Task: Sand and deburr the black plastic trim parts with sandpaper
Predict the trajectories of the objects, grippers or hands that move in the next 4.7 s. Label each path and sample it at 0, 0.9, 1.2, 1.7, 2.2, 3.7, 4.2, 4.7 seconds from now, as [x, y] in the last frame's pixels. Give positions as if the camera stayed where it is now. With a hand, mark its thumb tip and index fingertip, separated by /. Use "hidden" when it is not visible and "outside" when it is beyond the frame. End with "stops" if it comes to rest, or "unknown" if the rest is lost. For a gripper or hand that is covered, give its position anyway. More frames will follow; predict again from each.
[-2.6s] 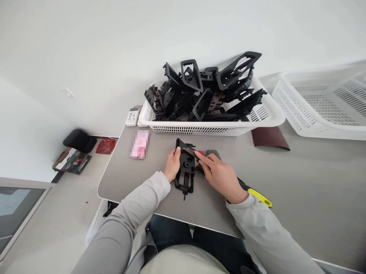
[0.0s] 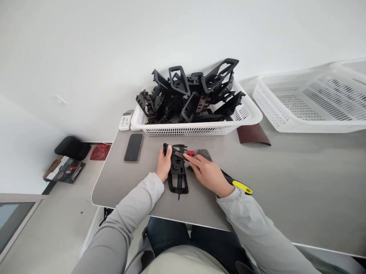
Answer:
file with yellow and black handle: [214, 173] [223, 173] [224, 171] [237, 170] [237, 168] [245, 173] stops
folded maroon sandpaper strip: hidden hidden hidden [215, 175] [215, 175] [218, 164] [221, 166] [224, 168]
small gray-brown sandpaper piece: [203, 156] [203, 156] [203, 156] [203, 156] [203, 156] [204, 153] [203, 149] [211, 151]
left hand: [170, 145]/[170, 151] [173, 148]/[170, 150] [172, 148]/[169, 150] [166, 146]/[165, 150] [163, 146]/[167, 147] unknown
right hand: [191, 162]/[184, 154] [198, 157]/[194, 148] [201, 156]/[196, 147] [216, 153]/[215, 146] [212, 151]/[211, 146] [212, 151]/[209, 151] [201, 151]/[199, 142] [187, 161]/[185, 157]

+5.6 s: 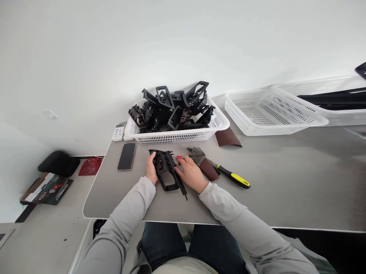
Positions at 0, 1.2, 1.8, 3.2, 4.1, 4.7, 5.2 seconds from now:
black plastic trim part: [165, 169] [160, 175] [164, 174] [167, 193] [168, 194] [168, 192] [167, 196]
folded maroon sandpaper strip: [209, 169] [209, 169] [209, 169] [189, 173] [188, 177] [191, 177] [193, 174]
left hand: [155, 153]/[158, 155] [157, 155]/[166, 154] [157, 154]/[161, 156] [175, 167]/[174, 164] [171, 156]/[175, 165] [172, 157]/[173, 165] [174, 169]/[172, 166]
right hand: [177, 166]/[176, 162] [191, 154]/[190, 153] [192, 155]/[190, 149] [180, 167]/[186, 167] [177, 172]/[174, 172] [179, 171]/[180, 175] [183, 165]/[184, 169]

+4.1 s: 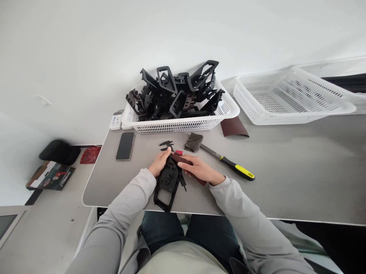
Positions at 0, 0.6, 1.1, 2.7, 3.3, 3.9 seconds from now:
folded maroon sandpaper strip: [189, 168] [192, 168] [194, 165] [187, 164] [192, 163] [193, 162]
left hand: [171, 146]/[176, 156] [172, 147]/[173, 155] [174, 159]/[172, 156] [165, 145]/[180, 156] [177, 155]/[179, 158] [178, 157]/[182, 155]
right hand: [178, 163]/[174, 163] [180, 162]/[180, 166] [183, 156]/[185, 159] [178, 161]/[170, 156] [183, 155]/[178, 155] [184, 154]/[181, 156]

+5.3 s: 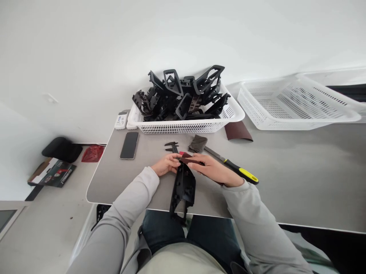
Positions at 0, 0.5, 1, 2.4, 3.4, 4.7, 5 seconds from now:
black plastic trim part: [183, 190] [184, 188] [186, 183] [185, 176] [183, 184] [171, 179] [173, 181]
folded maroon sandpaper strip: [193, 162] [202, 163] [199, 163] [184, 195] [202, 211] [199, 200] [199, 198]
left hand: [182, 165]/[184, 159] [182, 158]/[180, 156] [181, 155]/[180, 153] [168, 188]/[164, 180] [171, 191]/[160, 188] [188, 187]/[184, 181] [183, 185]/[183, 184]
right hand: [186, 164]/[179, 161] [193, 154]/[196, 163] [190, 154]/[191, 161] [179, 199]/[172, 183] [198, 201]/[189, 198] [200, 188]/[188, 181] [193, 200]/[186, 187]

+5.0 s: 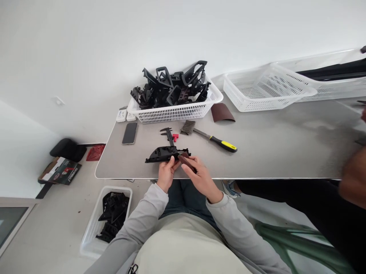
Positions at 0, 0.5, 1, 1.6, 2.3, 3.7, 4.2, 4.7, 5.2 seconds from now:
black plastic trim part: [167, 155] [167, 155] [165, 155] [164, 158] [161, 159] [164, 152] [164, 152] [167, 150] [167, 149]
folded maroon sandpaper strip: [188, 164] [185, 166] [193, 168] [196, 167] [187, 167] [194, 170] [188, 169] [193, 167] [193, 174]
left hand: [175, 156]/[176, 157] [174, 156]/[177, 159] [173, 156]/[173, 155] [182, 160]/[181, 156] [176, 159]/[179, 155] [181, 158]/[179, 158] [174, 156]/[177, 159] [172, 154]/[170, 155] [173, 156]/[166, 149]
right hand: [183, 164]/[178, 157] [181, 167]/[174, 161] [191, 158]/[185, 157] [191, 159]/[185, 155] [184, 169]/[176, 160] [191, 161]/[183, 157] [185, 172]/[176, 165] [187, 169]/[179, 163] [187, 165]/[180, 164]

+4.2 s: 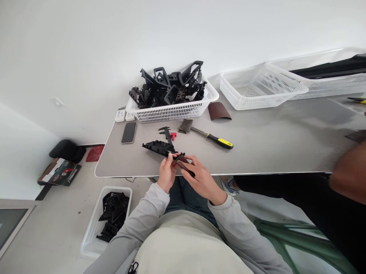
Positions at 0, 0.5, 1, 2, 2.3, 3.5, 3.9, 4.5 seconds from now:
black plastic trim part: [162, 150] [166, 148] stops
left hand: [172, 153]/[175, 157] [169, 151]/[168, 153] [171, 153]/[165, 147] [173, 155]/[174, 151] [171, 154]/[172, 151] [168, 155]/[170, 154] [167, 155]/[168, 154] [173, 156]/[165, 154]
right hand: [183, 169]/[174, 162] [185, 165]/[177, 160] [184, 161]/[178, 161] [182, 164]/[174, 158] [179, 167]/[172, 162] [178, 167]/[172, 162] [179, 167]/[173, 163] [181, 160]/[178, 163]

